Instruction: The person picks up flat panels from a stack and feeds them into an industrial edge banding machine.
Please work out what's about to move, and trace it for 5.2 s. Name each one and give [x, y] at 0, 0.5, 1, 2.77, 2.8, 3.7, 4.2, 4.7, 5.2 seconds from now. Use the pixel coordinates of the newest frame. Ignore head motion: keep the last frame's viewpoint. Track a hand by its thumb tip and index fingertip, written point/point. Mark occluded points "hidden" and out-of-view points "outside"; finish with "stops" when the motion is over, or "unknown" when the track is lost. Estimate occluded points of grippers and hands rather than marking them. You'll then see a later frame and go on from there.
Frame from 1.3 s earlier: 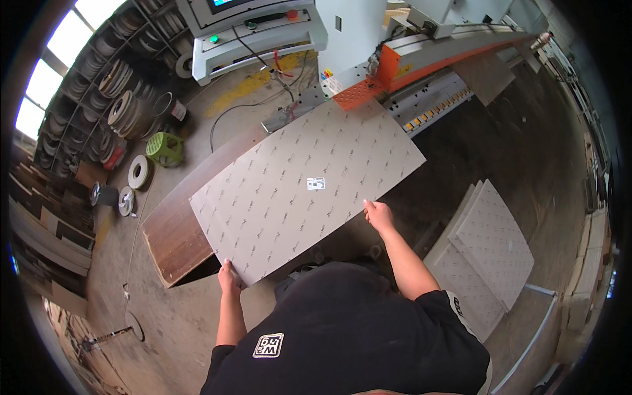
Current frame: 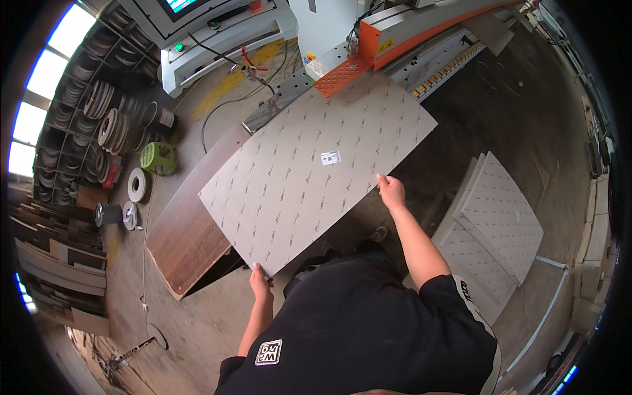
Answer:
long beige film-covered panel: [318, 168] [336, 199] outside [588, 306] stops
long beige film-covered panel: [504, 214] [504, 214] [504, 214] [456, 294] [457, 294] [423, 287] [401, 287] [403, 285] [407, 285]
left hand: [255, 264]/[264, 271] [269, 248]/[279, 250] [262, 250]/[270, 258] [359, 267]/[355, 273] [361, 268]/[356, 275] [291, 330]/[296, 326] [277, 326]/[281, 323] [283, 334]/[287, 332] [287, 338]/[293, 339]
right hand: [378, 176]/[380, 188] [382, 222]/[382, 226] [405, 284]/[400, 285] [439, 331]/[433, 323] [440, 330]/[435, 321] [451, 275]/[440, 270] [421, 267]/[416, 275] [419, 267]/[415, 276] [413, 272]/[409, 279]

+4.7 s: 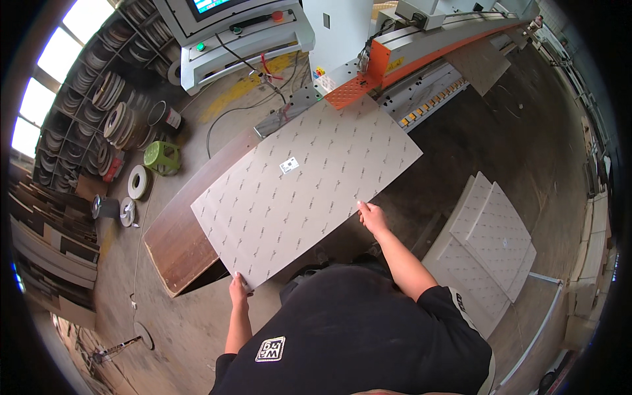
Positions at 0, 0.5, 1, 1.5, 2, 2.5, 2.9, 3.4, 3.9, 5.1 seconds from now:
long beige film-covered panel: [306, 186] [307, 184] [319, 175] [344, 158] [407, 132] [496, 138] stops
shorter beige film-covered panel: [499, 238] [499, 238] [499, 238] [499, 238] [499, 238] [503, 235] [506, 242] [505, 238] [473, 234] [273, 210]
left hand: [237, 273]/[245, 277] [239, 276]/[247, 281] [245, 272]/[253, 277] [271, 248]/[278, 250] [292, 218]/[297, 226] [337, 244]/[333, 254] [344, 240]/[336, 245] [386, 235]/[379, 238] [408, 231]/[401, 239] [228, 276]/[238, 276]
right hand: [359, 203]/[359, 216] [352, 207]/[353, 220] [362, 200]/[362, 213] [389, 196]/[385, 200] [423, 255]/[418, 260] [450, 245]/[454, 264] [449, 256]/[450, 262] [455, 262]/[447, 261] [426, 279]/[414, 277] [387, 215]/[373, 226]

